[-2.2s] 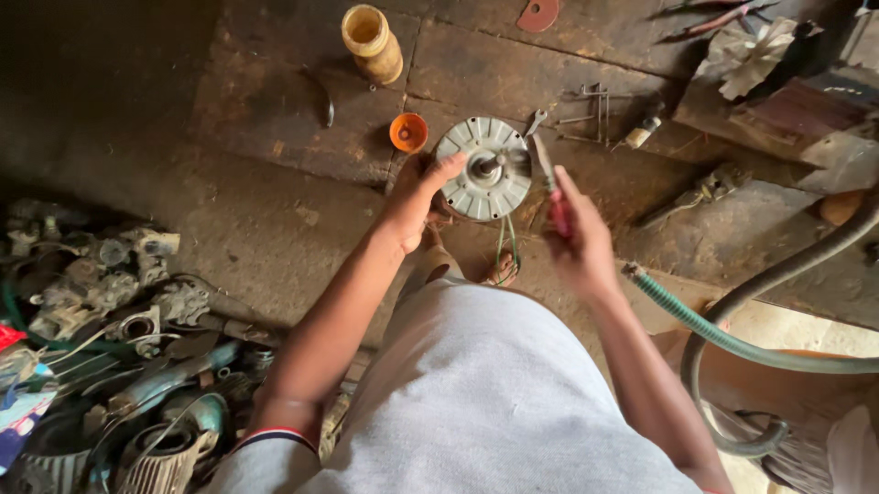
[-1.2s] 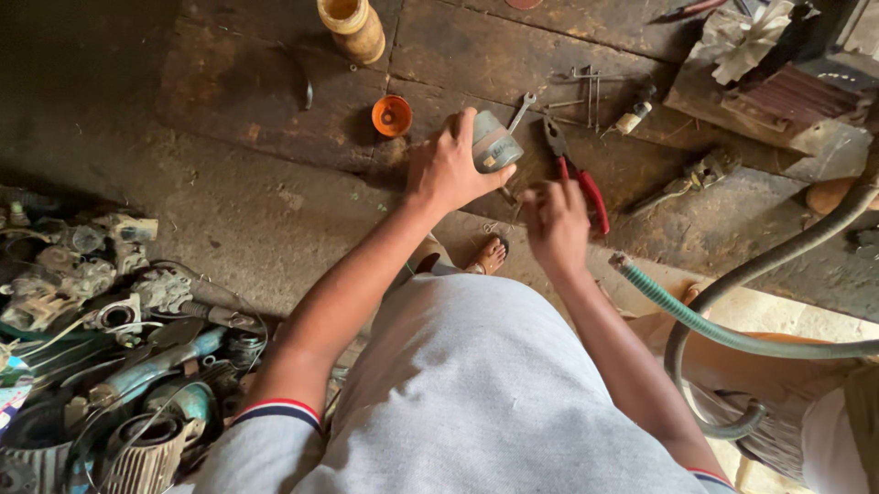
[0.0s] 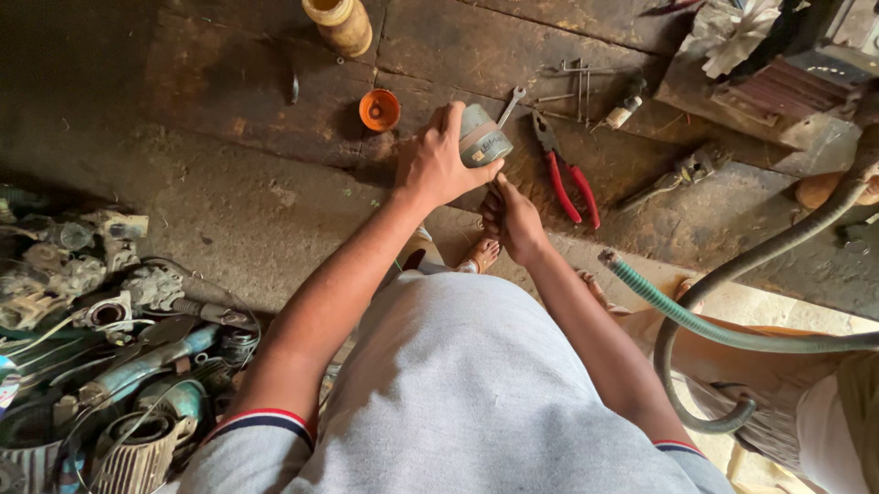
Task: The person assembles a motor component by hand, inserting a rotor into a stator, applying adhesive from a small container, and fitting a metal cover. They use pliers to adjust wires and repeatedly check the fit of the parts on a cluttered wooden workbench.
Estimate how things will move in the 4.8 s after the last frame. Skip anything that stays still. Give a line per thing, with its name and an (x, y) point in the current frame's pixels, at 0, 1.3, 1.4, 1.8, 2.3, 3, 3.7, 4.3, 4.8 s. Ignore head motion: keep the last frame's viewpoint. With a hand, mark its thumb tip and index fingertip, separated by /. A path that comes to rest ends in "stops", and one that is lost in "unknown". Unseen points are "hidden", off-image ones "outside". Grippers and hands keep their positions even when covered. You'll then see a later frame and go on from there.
grey metal motor cover: (485, 147) (491, 148) (487, 150) (490, 154) (487, 146) (486, 147) (488, 166) (491, 157) (495, 153)
motor stator in housing: (474, 126) (475, 130) (473, 132) (477, 126) (477, 121) (456, 134) (461, 147) hidden hidden
rotor with steel shaft: hidden hidden hidden hidden hidden hidden (494, 172) (484, 156) (488, 146)
red-handled pliers: (562, 169) (562, 169) (562, 169) (562, 169) (562, 169) (562, 169) (562, 169) (549, 161) (585, 193)
left hand: (498, 162)/(461, 109) (504, 168)/(461, 99) (502, 163)/(461, 97) (501, 167)/(465, 97) (499, 165)/(465, 94) (479, 176)/(454, 106) (480, 169)/(455, 114) (488, 212)/(475, 107) (491, 196)/(487, 107)
right hand: (502, 177)/(503, 207) (497, 185)/(489, 202) (497, 182)/(491, 204) (498, 180)/(498, 211) (493, 175)/(491, 205) (500, 174)/(493, 197) (498, 173)/(503, 202) (546, 194)/(575, 162) (545, 198)/(552, 191)

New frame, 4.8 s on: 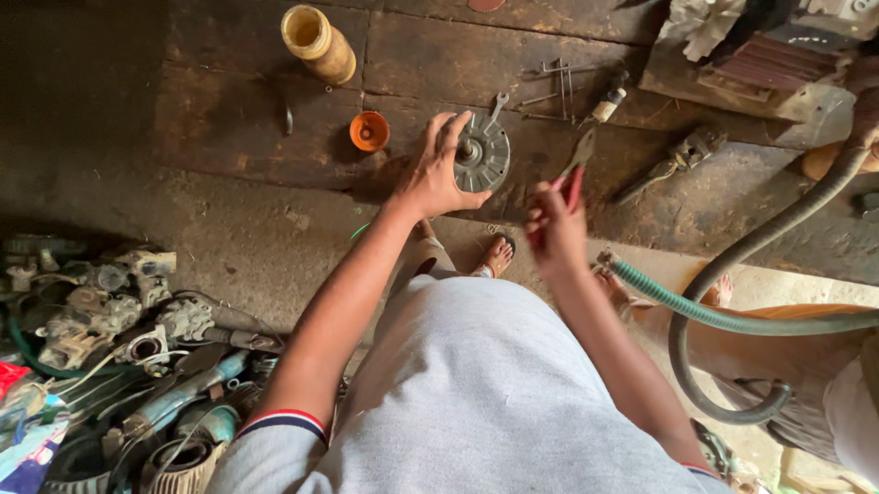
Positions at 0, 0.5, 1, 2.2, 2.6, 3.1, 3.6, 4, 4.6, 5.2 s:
grey metal motor cover: (478, 154) (473, 155) (476, 153) (453, 135) (460, 129) (478, 70) (411, 75) (413, 92) (412, 92) (416, 76)
rotor with steel shaft: (467, 148) (462, 153) (463, 156) hidden hidden (441, 142) (448, 141) (451, 144) (451, 141) (438, 128)
red-handled pliers: (570, 178) (513, 185) (541, 180) (485, 160) stops
left hand: (482, 196)/(462, 111) (484, 194)/(462, 109) (484, 195)/(462, 112) (463, 138)/(447, 98) (419, 80)/(442, 83) (412, 75)/(439, 50) (374, 66)/(376, 60) (379, 78)/(383, 66) (380, 81)/(383, 69) (385, 65)/(382, 60)
right hand: (536, 190)/(543, 182) (505, 209)/(509, 206) (549, 216)/(559, 185) (431, 183)/(463, 98) (433, 172)/(472, 82) (528, 52)/(497, 37) (462, 161)/(474, 138) (462, 155)/(471, 130) (459, 154)/(466, 124) (452, 130)/(461, 118)

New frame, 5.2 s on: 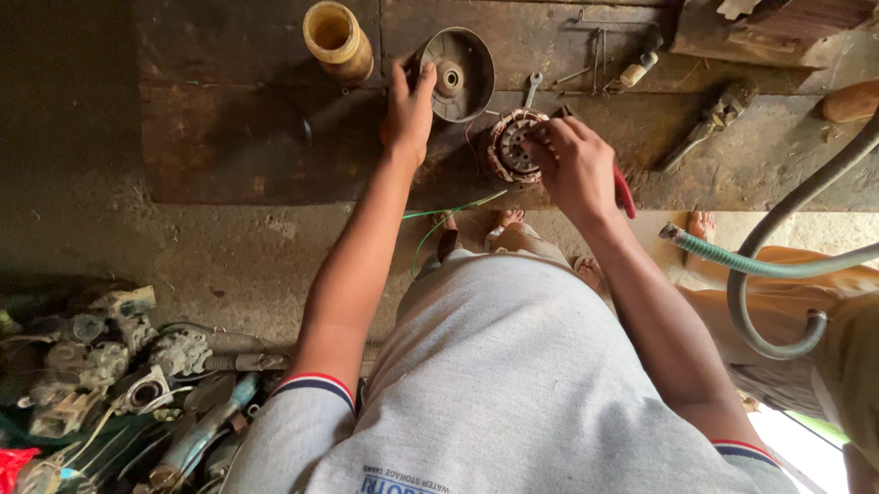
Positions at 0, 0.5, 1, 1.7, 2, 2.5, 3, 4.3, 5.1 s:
rotor with steel shaft: (522, 145) (606, 159) (600, 171) (649, 175) (650, 180) (650, 180) (652, 178) (541, 143) (535, 153)
left hand: (428, 68)/(413, 59) (522, 157)/(522, 129) (562, 192)/(564, 159) (529, 153)/(537, 115) (507, 157)/(501, 168) (527, 139)/(524, 137) (535, 127)/(522, 118) (399, 143)/(397, 129) (344, 116)/(334, 95)
right hand: (528, 143)/(537, 130) (669, 155)/(650, 151) (666, 168)/(650, 164) (707, 188)/(689, 180) (708, 193)/(687, 186) (706, 193)/(689, 183) (704, 193)/(688, 183) (552, 137)/(559, 128) (542, 153)/(547, 129)

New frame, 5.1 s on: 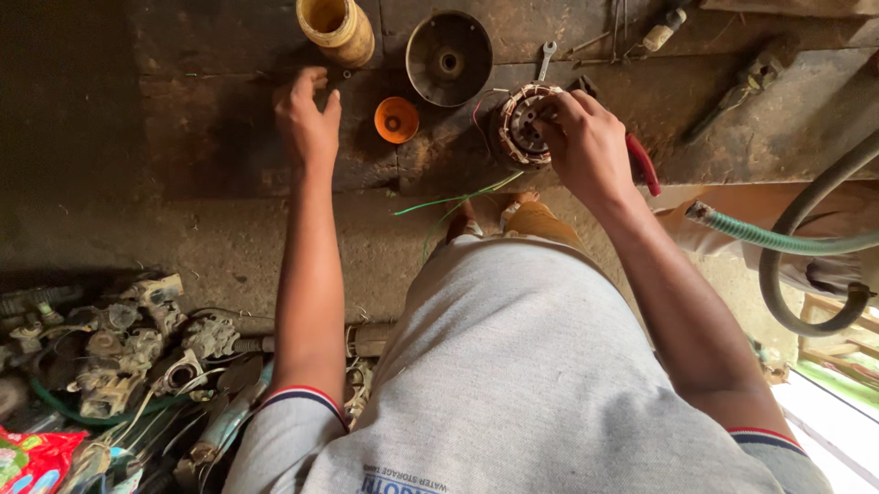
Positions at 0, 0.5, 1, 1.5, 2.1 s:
left hand: (335, 96)/(323, 74) (339, 97)/(327, 70) (392, 79)/(379, 74) (504, 169)/(496, 86) (525, 172)/(511, 96)
right hand: (542, 124)/(546, 97) (538, 122)/(555, 109) (541, 123)/(548, 103) (549, 133)/(544, 116) (550, 135)/(551, 119)

